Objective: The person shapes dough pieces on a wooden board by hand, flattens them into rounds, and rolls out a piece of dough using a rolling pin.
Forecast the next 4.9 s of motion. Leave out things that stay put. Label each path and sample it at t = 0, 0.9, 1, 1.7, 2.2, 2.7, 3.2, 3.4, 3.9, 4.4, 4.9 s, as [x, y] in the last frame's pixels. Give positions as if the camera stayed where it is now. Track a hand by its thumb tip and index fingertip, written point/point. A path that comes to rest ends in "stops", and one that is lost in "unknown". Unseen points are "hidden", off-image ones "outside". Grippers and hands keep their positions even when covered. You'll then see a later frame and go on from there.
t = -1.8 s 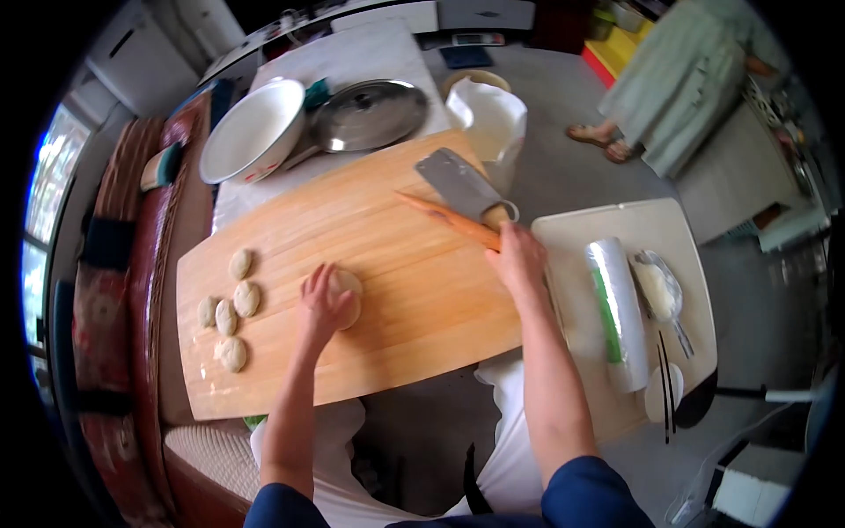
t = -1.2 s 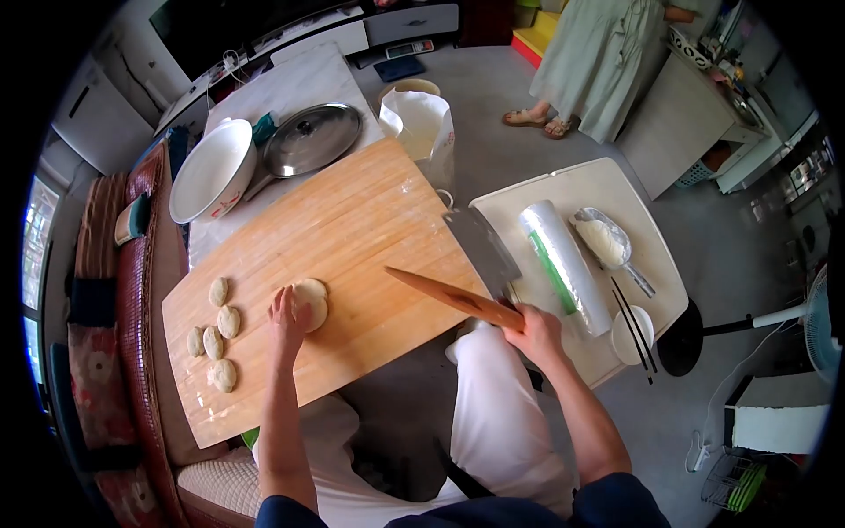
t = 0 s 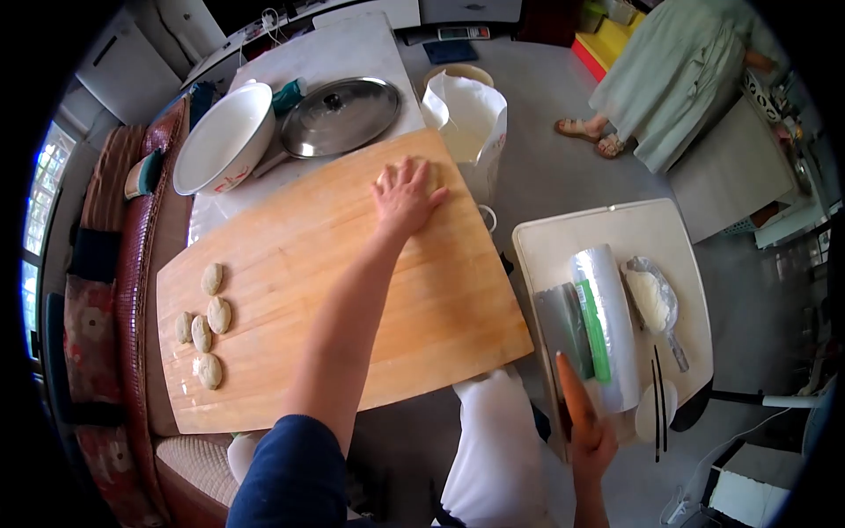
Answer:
wooden rolling pin: [578, 403] [553, 202] [538, 206] [583, 213] [607, 221] [601, 212] [576, 200] [562, 200] [498, 180] [459, 184] [436, 184]
flattened dough round: [408, 183] [333, 316] [334, 316] [347, 313] [454, 296] [459, 263] [382, 311] [355, 343] [346, 338] [283, 339] [313, 343]
left hand: [445, 192]/[424, 162] [369, 303]/[358, 268] [376, 306]/[366, 270] [336, 322]/[325, 312] [438, 288]/[427, 266] [491, 268]/[485, 232] [412, 329]/[401, 288] [355, 347]/[332, 308] [329, 341]/[320, 324] [269, 344]/[250, 326] [329, 351]/[303, 311]
right hand: [577, 429]/[589, 429] [501, 279]/[504, 280] [497, 280]/[500, 281] [519, 267]/[525, 269] [546, 263]/[547, 269] [536, 252]/[539, 258] [512, 251]/[518, 254] [501, 255]/[508, 257] [451, 254]/[459, 256] [430, 261]/[438, 265] [415, 264]/[423, 268]

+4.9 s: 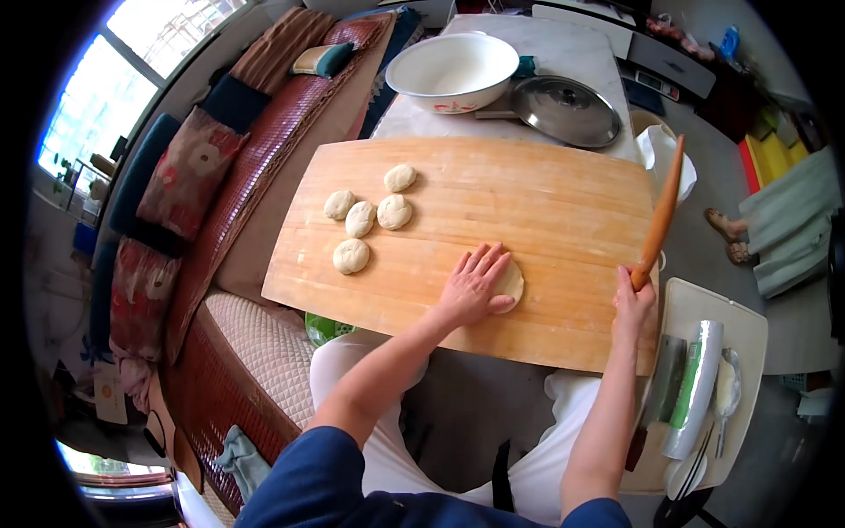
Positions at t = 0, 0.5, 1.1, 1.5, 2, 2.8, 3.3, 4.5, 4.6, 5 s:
wooden rolling pin: [661, 218] [584, 229] [642, 245] [660, 241] [654, 236] [628, 225] [615, 224] [589, 236] [565, 254] [506, 281]
flattened dough round: [492, 282] [494, 284] [494, 284] [494, 284] [494, 284] [473, 203] [518, 277] [514, 283] [509, 285] [503, 279]
left hand: [505, 297]/[502, 252] [603, 290]/[623, 269] [724, 381]/[726, 378] [734, 391]/[734, 391] [573, 233]/[573, 228] [499, 208]/[489, 181] [532, 303]/[545, 266] [512, 313]/[535, 276] [494, 308]/[506, 261] [476, 281]/[460, 239]
right hand: [619, 265]/[621, 271] [586, 281]/[592, 285] [630, 292]/[636, 295] [647, 291]/[649, 296] [630, 279]/[633, 284] [614, 276]/[619, 280] [607, 278]/[614, 281] [596, 283]/[606, 286] [585, 298]/[598, 293] [542, 289]/[550, 261]

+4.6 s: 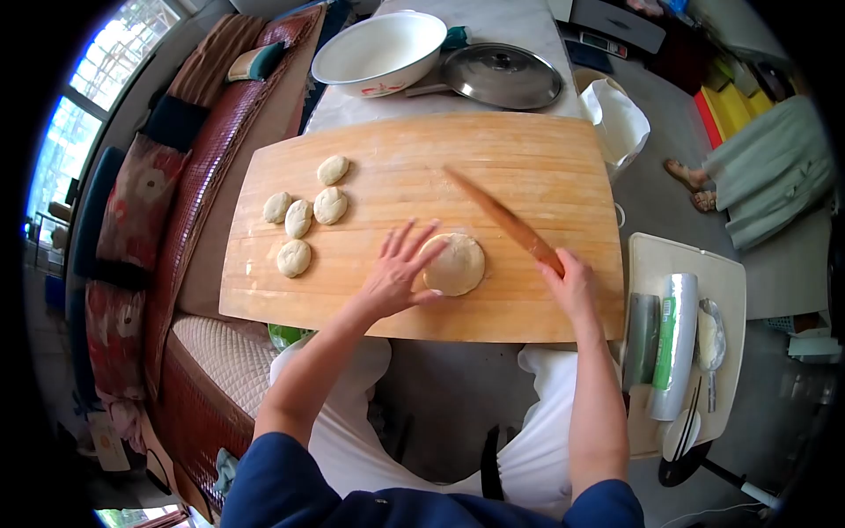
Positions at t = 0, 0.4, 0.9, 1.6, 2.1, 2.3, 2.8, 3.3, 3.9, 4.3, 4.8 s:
wooden rolling pin: [510, 223] [449, 260] [447, 265] [440, 223] [502, 203] [480, 251] [451, 237] [446, 243] [521, 189] [525, 191] [516, 203]
flattened dough round: [453, 264] [445, 259] [445, 259] [445, 259] [452, 259] [434, 271] stops
left hand: [440, 290]/[444, 239] [418, 264]/[396, 223] [417, 284]/[399, 239] [398, 211]/[372, 184] [477, 287]/[488, 239] [427, 294]/[424, 248] [418, 240]/[397, 203] [414, 237]/[391, 198] [418, 263]/[398, 224] [402, 153]/[396, 84] [126, 283]/[103, 248]
right hand: [538, 266]/[552, 259] [489, 262]/[494, 232] [493, 267]/[489, 240] [482, 232]/[481, 207] [537, 241]/[548, 229] [523, 271]/[530, 251] [493, 239]/[494, 219] [489, 246]/[486, 223] [540, 246]/[545, 245] [543, 242]/[549, 247] [535, 250]/[548, 251]

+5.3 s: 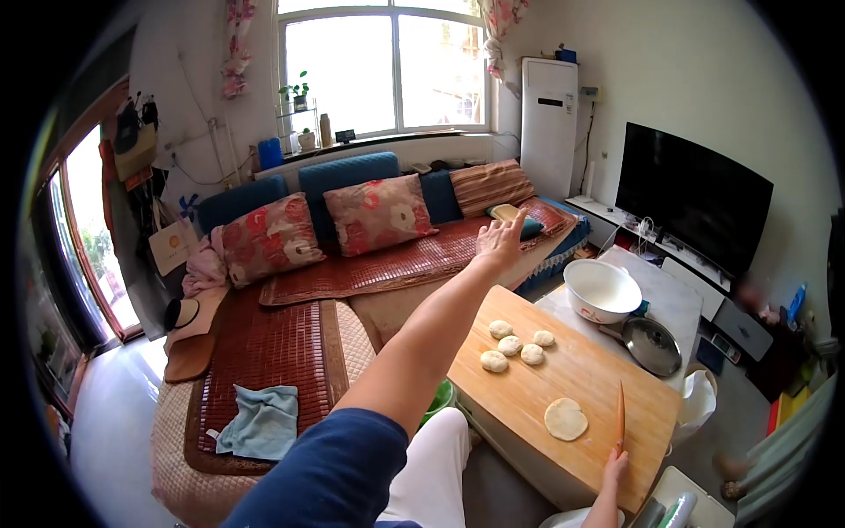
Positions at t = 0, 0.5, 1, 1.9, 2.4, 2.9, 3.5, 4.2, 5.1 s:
flattened dough round: [565, 418] [565, 418] [565, 418] [565, 418] [565, 418] [565, 418] [565, 418] [565, 418] [572, 362]
left hand: [511, 248]/[520, 209] [497, 224]/[480, 179] [483, 218]/[463, 173] [493, 217]/[472, 175] [426, 170]/[387, 143] [431, 153]/[402, 144] [440, 162]/[418, 134] [520, 214]/[503, 192] [592, 373]/[585, 353]

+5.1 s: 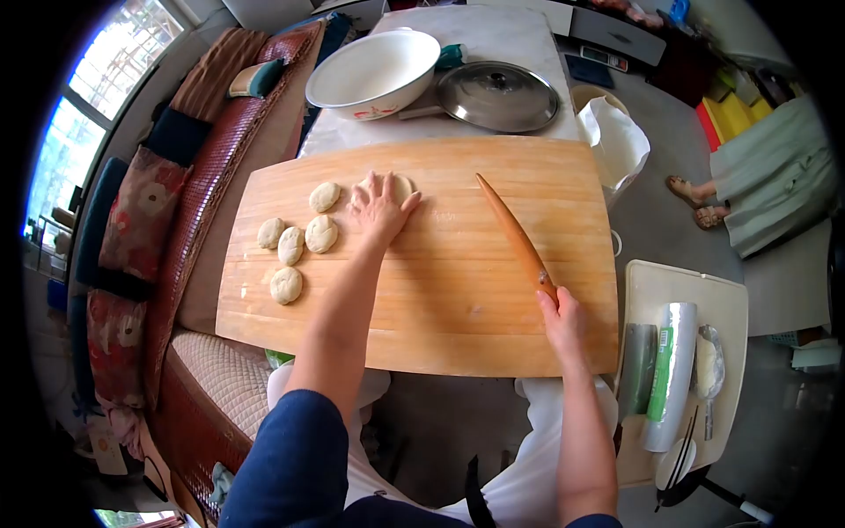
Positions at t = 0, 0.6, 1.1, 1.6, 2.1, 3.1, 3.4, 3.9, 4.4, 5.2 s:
wooden rolling pin: [520, 242] [471, 280] [452, 254] [442, 260] [443, 255] [443, 281] [469, 278] [490, 266] [461, 257] [525, 219]
flattened dough round: [383, 197] [440, 288] stops
left hand: [419, 196]/[390, 174] [412, 298]/[397, 248] [418, 273]/[392, 231] [413, 280]/[381, 240] [411, 260]/[384, 222] [414, 299]/[391, 254] [389, 300]/[363, 264] [437, 315]/[440, 262] [427, 261]/[405, 222] [469, 311]/[459, 262]
right hand: [538, 290]/[548, 301] [516, 316]/[529, 300] [498, 250]/[499, 233] [492, 254]/[490, 239] [492, 258]/[490, 236] [492, 282]/[489, 262] [512, 304]/[518, 281] [535, 296]/[542, 275] [507, 260]/[507, 241] [544, 271]/[553, 262]

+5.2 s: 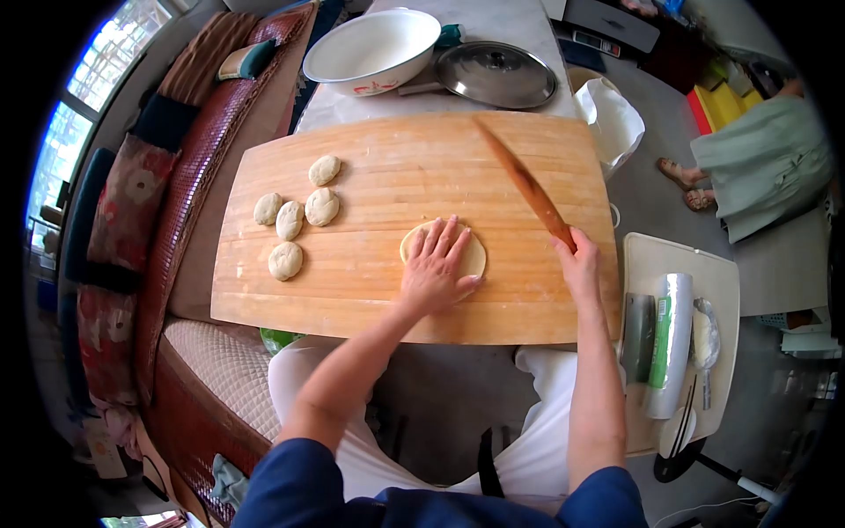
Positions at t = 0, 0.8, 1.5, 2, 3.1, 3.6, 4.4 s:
wooden rolling pin: [531, 189] [454, 224] [513, 208] [461, 258] [451, 268] [505, 185] [553, 162]
flattened dough round: [442, 256] [421, 262] [429, 258] [423, 266] [423, 266] [424, 261] [479, 176]
left hand: [477, 278]/[466, 230] [414, 216]/[393, 182] [455, 275]/[443, 229] [415, 305]/[402, 256] [421, 311]/[398, 256] [455, 259]/[427, 218] [509, 181]/[496, 146]
right hand: [550, 238]/[558, 230] [493, 226]/[491, 208] [543, 257]/[550, 241] [503, 265]/[501, 243] [500, 275]/[493, 242] [531, 230]/[536, 225] [574, 213]/[575, 210]

